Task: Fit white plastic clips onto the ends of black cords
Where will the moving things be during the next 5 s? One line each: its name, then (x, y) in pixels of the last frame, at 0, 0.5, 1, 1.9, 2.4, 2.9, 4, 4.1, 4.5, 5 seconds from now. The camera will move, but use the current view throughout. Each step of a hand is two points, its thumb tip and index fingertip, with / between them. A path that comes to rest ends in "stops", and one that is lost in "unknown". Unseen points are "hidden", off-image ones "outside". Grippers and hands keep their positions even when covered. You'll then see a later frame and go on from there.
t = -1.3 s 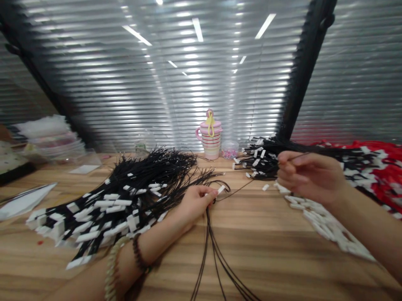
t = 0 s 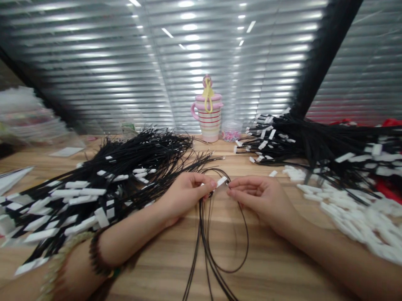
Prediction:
left hand: (220, 183)/(218, 191) (220, 185)/(217, 196) (221, 187)/(219, 196) (224, 194)/(222, 202) (226, 194)/(222, 203) (221, 185)/(218, 193) (200, 160)/(204, 165) (201, 159)/(205, 164) (225, 185)/(225, 195) (217, 177)/(219, 181)
right hand: (229, 194)/(229, 189) (231, 192)/(231, 191) (234, 193)/(232, 195) (234, 197)/(236, 204) (235, 195)/(234, 199) (234, 193)/(234, 195) (236, 203)/(237, 209) (238, 203)/(235, 206) (227, 166)/(216, 171) (222, 174)/(223, 170)

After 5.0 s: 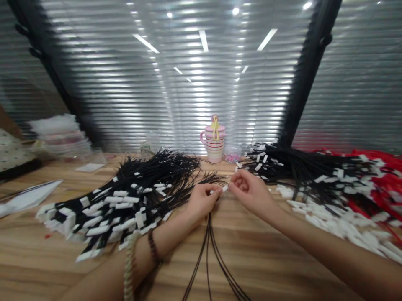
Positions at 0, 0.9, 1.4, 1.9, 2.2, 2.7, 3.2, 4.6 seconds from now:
left hand: (225, 190)/(225, 194) (235, 196)/(232, 197) (233, 199)/(236, 197) (235, 205)/(236, 197) (234, 206)/(235, 210) (235, 203)/(236, 208) (235, 202)/(235, 208) (232, 195)/(233, 205)
right hand: (228, 187)/(229, 185) (237, 192)/(237, 196) (235, 193)/(235, 198) (234, 195)/(233, 202) (235, 191)/(235, 198) (235, 193)/(236, 202) (234, 195)/(234, 202) (235, 202)/(241, 211)

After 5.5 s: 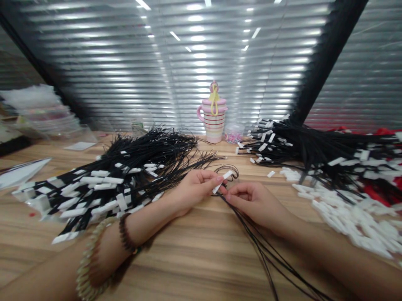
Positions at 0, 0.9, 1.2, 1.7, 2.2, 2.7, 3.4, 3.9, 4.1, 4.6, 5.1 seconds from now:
left hand: (225, 178)/(228, 187) (226, 178)/(228, 188) (226, 178)/(227, 188) (228, 183)/(229, 192) (227, 182)/(225, 191) (224, 175)/(221, 186) (222, 172)/(223, 180) (223, 172)/(224, 180) (223, 174)/(225, 182) (225, 176)/(226, 186) (226, 179)/(225, 190)
right hand: (224, 198)/(225, 206) (227, 195)/(229, 204) (226, 199)/(229, 208) (231, 200)/(232, 208) (234, 202)/(232, 203) (239, 208)/(234, 206) (339, 132)/(313, 129) (242, 182)/(238, 185) (238, 193)/(235, 199) stops

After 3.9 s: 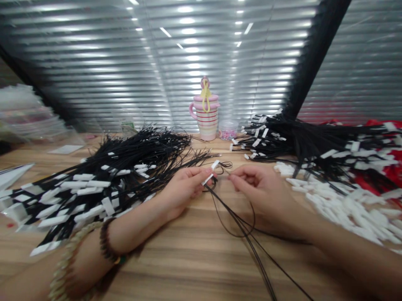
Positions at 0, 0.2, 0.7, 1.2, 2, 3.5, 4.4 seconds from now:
left hand: (215, 170)/(217, 178) (216, 172)/(218, 180) (218, 174)/(219, 184) (218, 177)/(218, 188) (220, 182)/(220, 195) (226, 181)/(229, 193) (223, 185)/(225, 196)
right hand: (235, 179)/(231, 182) (231, 190)/(229, 196) (231, 188)/(228, 193) (232, 189)/(229, 196) (231, 193)/(230, 200) (214, 159)/(206, 169) (218, 202)/(222, 216)

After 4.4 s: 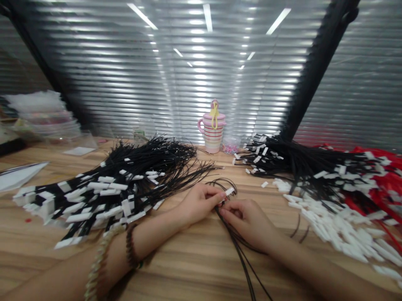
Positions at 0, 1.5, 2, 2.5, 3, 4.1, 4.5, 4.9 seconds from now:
left hand: (229, 196)/(230, 206) (226, 191)/(224, 203) (225, 189)/(224, 199) stops
right hand: (223, 211)/(226, 224) (334, 146)/(333, 152) (251, 182)/(252, 188) (229, 195)/(227, 203) (229, 195)/(228, 204) (229, 193)/(228, 197) stops

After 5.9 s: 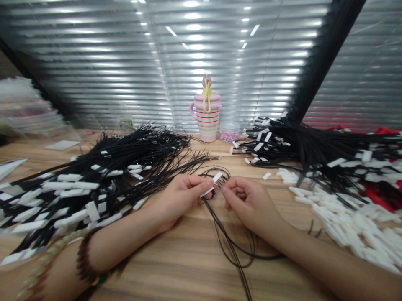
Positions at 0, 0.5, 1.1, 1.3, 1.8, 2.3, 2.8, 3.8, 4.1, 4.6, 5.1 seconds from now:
left hand: (215, 182)/(214, 196) (215, 182)/(214, 195) (220, 190)/(221, 202) (218, 187)/(218, 202) (200, 161)/(205, 167) (227, 197)/(229, 214) (222, 195)/(217, 212) (217, 187)/(221, 197) (219, 189)/(222, 200) stops
right hand: (223, 190)/(222, 195) (223, 191)/(221, 197) (223, 194)/(220, 199) (221, 192)/(220, 197) (226, 210)/(229, 220) (217, 153)/(205, 172) (231, 154)/(233, 155) (212, 207)/(213, 217) (215, 207)/(215, 219) (213, 208)/(212, 216) (216, 209)/(214, 214)

